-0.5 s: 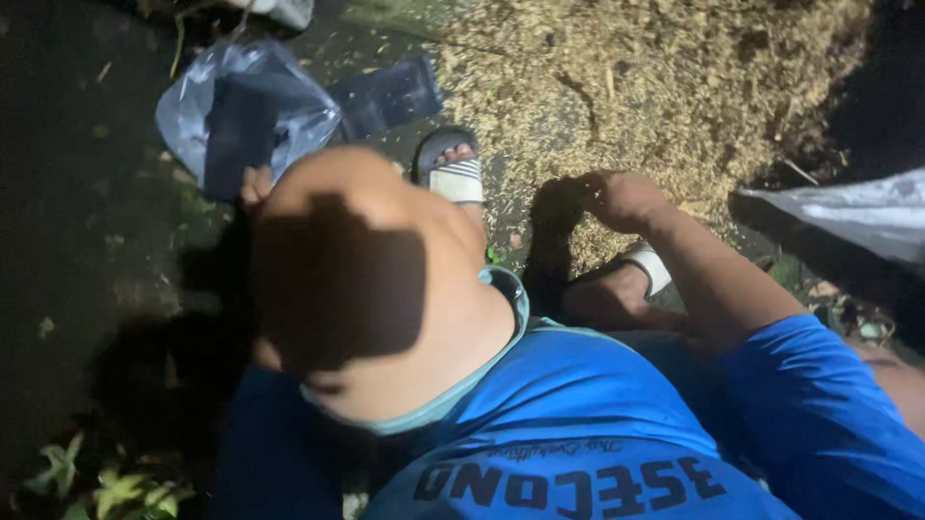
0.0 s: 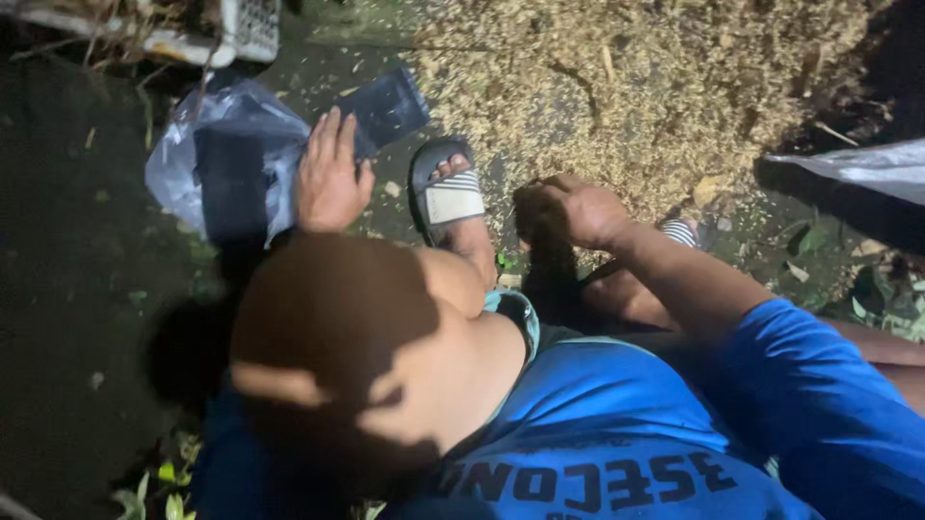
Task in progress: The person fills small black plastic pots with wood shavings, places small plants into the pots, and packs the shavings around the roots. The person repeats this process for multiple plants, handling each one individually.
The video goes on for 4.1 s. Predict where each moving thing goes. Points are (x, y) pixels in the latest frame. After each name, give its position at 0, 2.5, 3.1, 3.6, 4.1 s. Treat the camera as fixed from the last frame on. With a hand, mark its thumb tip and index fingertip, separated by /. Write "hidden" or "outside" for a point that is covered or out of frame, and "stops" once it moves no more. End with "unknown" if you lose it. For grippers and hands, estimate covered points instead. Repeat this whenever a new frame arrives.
pile of wood shavings: (636, 94) outside outside (723, 6) outside
left hand: (361, 165)/(341, 118) outside outside outside outside

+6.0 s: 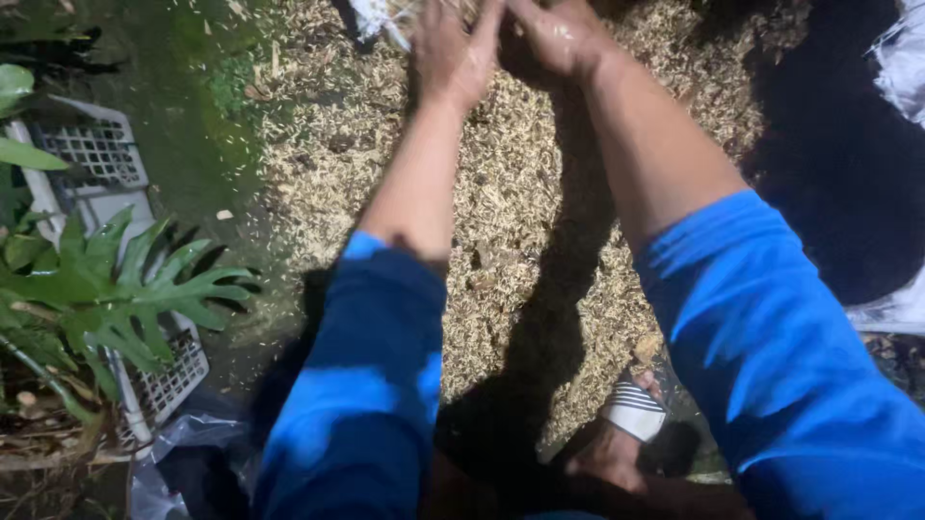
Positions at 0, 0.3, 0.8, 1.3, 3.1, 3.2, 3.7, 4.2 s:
flat black plastic planting bag: (304, 388) (304, 388) (304, 388) (304, 388) (304, 388) (304, 388) (311, 369) (337, 353)
pile of wood shavings: (513, 181) (528, 185) (545, 259) (543, 307) (498, 406) stops
left hand: outside (400, 121)/(367, 97) (453, 165)/(426, 131) (494, 214)/(448, 187) unknown

